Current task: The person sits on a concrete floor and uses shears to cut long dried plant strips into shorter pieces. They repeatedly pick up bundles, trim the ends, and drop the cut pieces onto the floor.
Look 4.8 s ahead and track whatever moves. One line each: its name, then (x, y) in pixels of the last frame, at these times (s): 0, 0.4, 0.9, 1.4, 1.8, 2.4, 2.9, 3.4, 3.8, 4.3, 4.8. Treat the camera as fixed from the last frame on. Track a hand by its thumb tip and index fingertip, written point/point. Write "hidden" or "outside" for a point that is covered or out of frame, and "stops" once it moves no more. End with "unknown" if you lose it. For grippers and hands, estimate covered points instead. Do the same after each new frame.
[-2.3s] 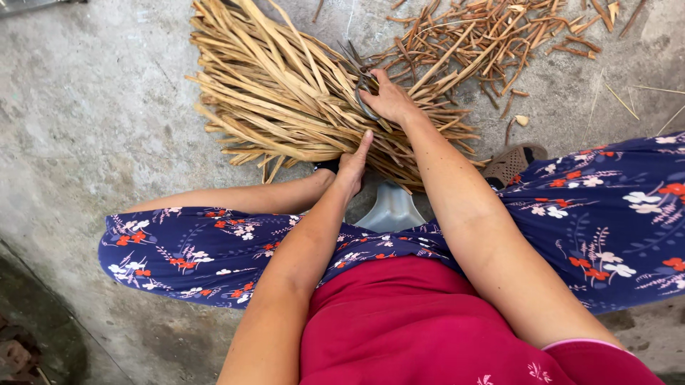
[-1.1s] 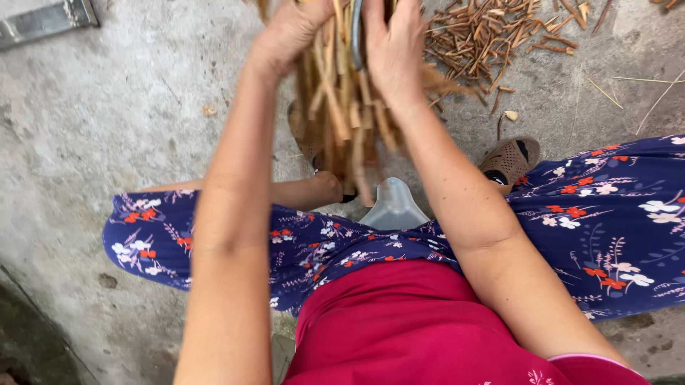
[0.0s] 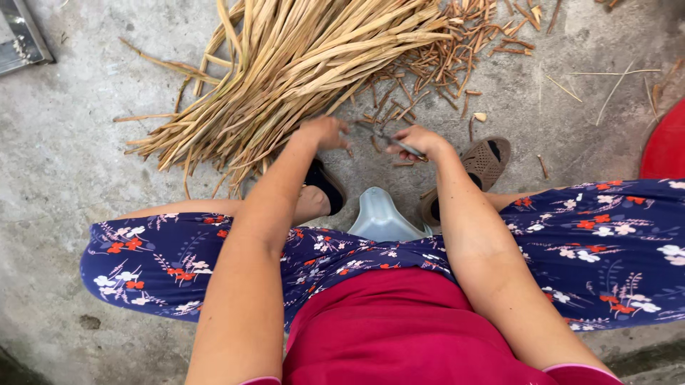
metal shears: (392, 140) (465, 111) (455, 97) (475, 38) outside outside outside outside outside outside (510, 11)
large bundle of dried plant strips: (289, 75) (267, 58) (270, 17) stops
handful of dried plant strips: hidden hidden hidden outside outside (458, 15) (456, 15) (473, 8) (463, 6) outside outside
left hand: (344, 142)/(343, 128) (294, 124)/(283, 122) (342, 52)/(360, 15) (377, 6)/outside (428, 33)/(445, 51) (448, 51)/(466, 46) (479, 40)/(502, 13) (488, 10)/(497, 15) (482, 36)/(490, 21) (477, 2)/outside outside
right hand: (385, 149)/(386, 141) (453, 97)/(456, 101) (442, 92)/(444, 93) (462, 35)/(463, 32) outside outside outside outside outside outside (452, 60)/outside

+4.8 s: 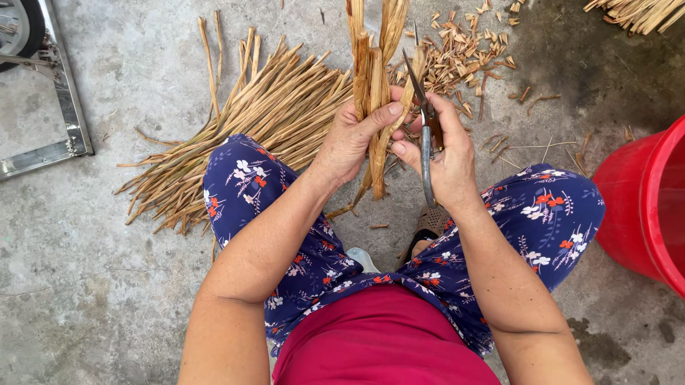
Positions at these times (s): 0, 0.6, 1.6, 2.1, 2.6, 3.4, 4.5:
metal shears: (425, 112) (432, 108) (474, 93) (479, 93) (411, 118) (496, 99) (482, 96)
handful of dried plant strips: (377, 102) (382, 103) (409, 116) (385, 114) (369, 108) (388, 117) (388, 124)
left hand: (393, 106)/(401, 96) (399, 111)/(408, 100) (414, 131)/(432, 117) (408, 126)/(412, 115) (391, 109)/(394, 96) (409, 126)/(419, 114) (415, 144)/(417, 117)
right hand: (392, 144)/(418, 96) (403, 130)/(418, 108) (420, 114)/(453, 90) (424, 114)/(450, 84) (379, 147)/(404, 106) (432, 113)/(462, 90) (420, 119)/(453, 83)

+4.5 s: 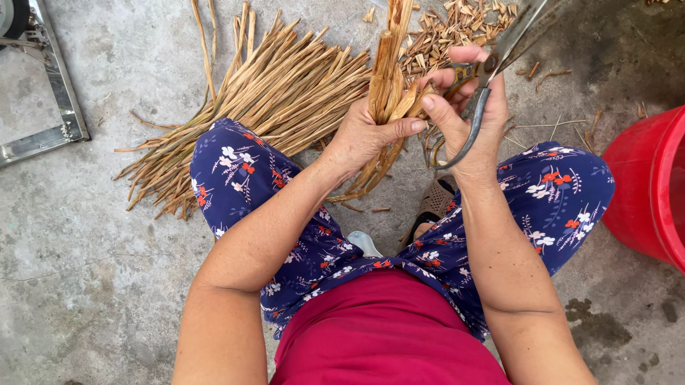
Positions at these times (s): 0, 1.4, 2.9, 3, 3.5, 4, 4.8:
metal shears: (489, 70) (423, 88) (457, 76) (435, 85) (403, 94) (403, 95) (441, 83)
handful of dried plant strips: (390, 102) (368, 91) (375, 99) (367, 91) (360, 89) (362, 88) (366, 96)
left hand: (417, 122)/(420, 94) (386, 83)/(392, 74) (398, 102)/(404, 96) (388, 93)/(394, 84) (382, 84)/(385, 75) (380, 83)/(384, 76) (386, 91)/(391, 90)
right hand: (423, 95)/(458, 56) (393, 111)/(409, 85) (411, 103)/(441, 63) (398, 116)/(432, 64) (373, 133)/(405, 81) (379, 129)/(397, 93) (399, 112)/(419, 90)

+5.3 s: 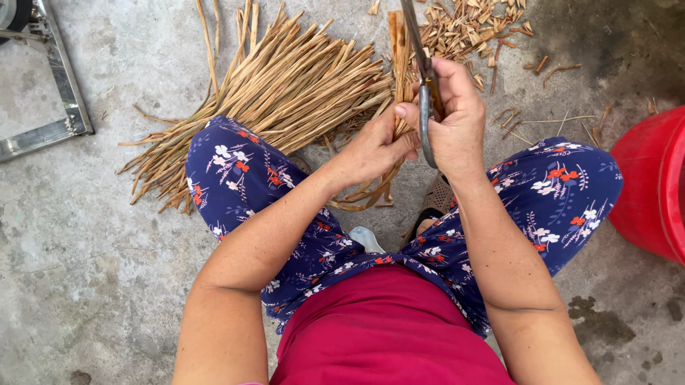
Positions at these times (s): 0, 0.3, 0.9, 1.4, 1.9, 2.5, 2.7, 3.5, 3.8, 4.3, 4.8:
metal shears: (425, 75) (448, 64) (476, 65) (494, 54) (605, 55) (659, 116) (674, 132) (486, 78) (475, 77) (406, 97) (402, 99)
handful of dried plant strips: (402, 102) (406, 104) (416, 113) (399, 98) (378, 97) (243, 75) (270, 73) (389, 111) (386, 108) (358, 95) (363, 95)
single long dried plant strip: hidden hidden hidden hidden (471, 105) (473, 107) (530, 121) hidden hidden hidden hidden
left hand: (419, 129)/(423, 100) (400, 115)/(421, 100) (414, 133)/(423, 83) (411, 133)/(397, 57) (390, 124)/(382, 49) (245, 37)/outside (272, 25)/(267, 21) (410, 114)/(411, 98) (404, 105)/(406, 95) (367, 70)/(372, 62) (372, 75)/(377, 71)
right hand: (398, 105)/(427, 63) (411, 90)/(433, 55) (446, 72)/(481, 42) (438, 80)/(472, 49) (564, 72)/(577, 42) (655, 104)/(676, 93) (636, 79)/(663, 65) (425, 99)/(460, 63) (417, 96)/(456, 53) (376, 140)/(411, 84) (372, 135)/(403, 91)

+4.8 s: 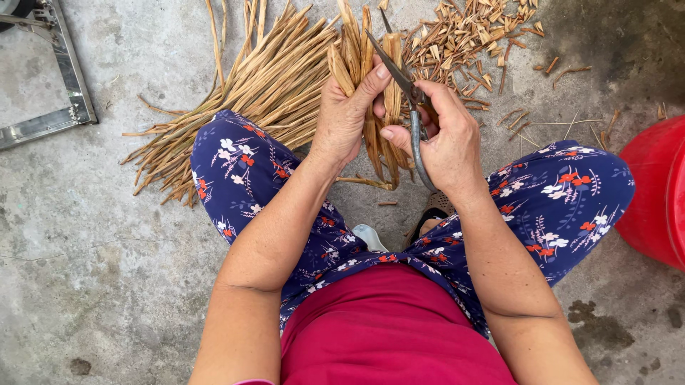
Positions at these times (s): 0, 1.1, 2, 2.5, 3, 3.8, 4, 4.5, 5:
metal shears: (411, 96) (508, 74) (414, 85) hidden hidden (496, 143) (500, 161) (517, 194) (489, 170)
handful of dried plant strips: (371, 91) (407, 128) (394, 82) (479, 117) outside (506, 183) (502, 185) (485, 150) (485, 150)
left hand: (382, 71)/(386, 67) (419, 133)/(429, 122) (406, 77)/(396, 35) (431, 127)/(432, 112) (372, 110)/(375, 67) (483, 357)/(492, 364) outside outside (370, 120)/(373, 111)
right hand: (380, 132)/(412, 88) (475, 95)/(486, 38) (377, 118)/(407, 66) unknown

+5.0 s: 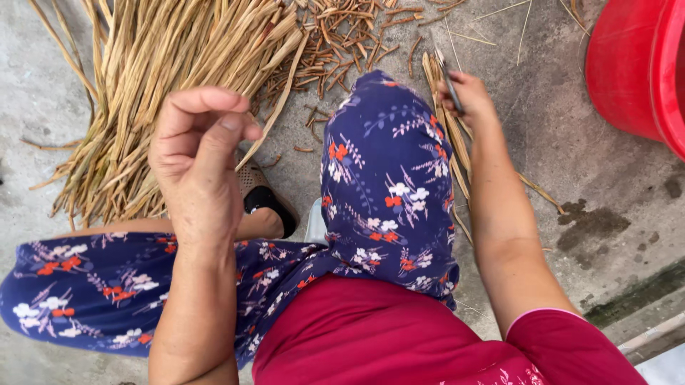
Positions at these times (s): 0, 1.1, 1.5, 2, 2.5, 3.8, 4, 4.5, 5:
metal shears: (448, 81) (449, 59) (466, 50) (478, 59) outside outside outside outside outside
handful of dried plant strips: hidden hidden hidden (269, 61) (222, 50) (287, 2) (307, 15) (311, 52) (304, 50)
left hand: (236, 112)/(230, 101) (245, 94)/(245, 87) (275, 99)/(252, 77) (270, 87)/(258, 66) outside (315, 31)/outside (335, 53)/outside (350, 81)/(317, 2) (334, 77)/(342, 49)
right hand: (438, 79)/(440, 72) (443, 40)/(447, 36) (457, 66)/(459, 59) (457, 147)/(455, 135) (530, 9)/outside outside outside outside outside

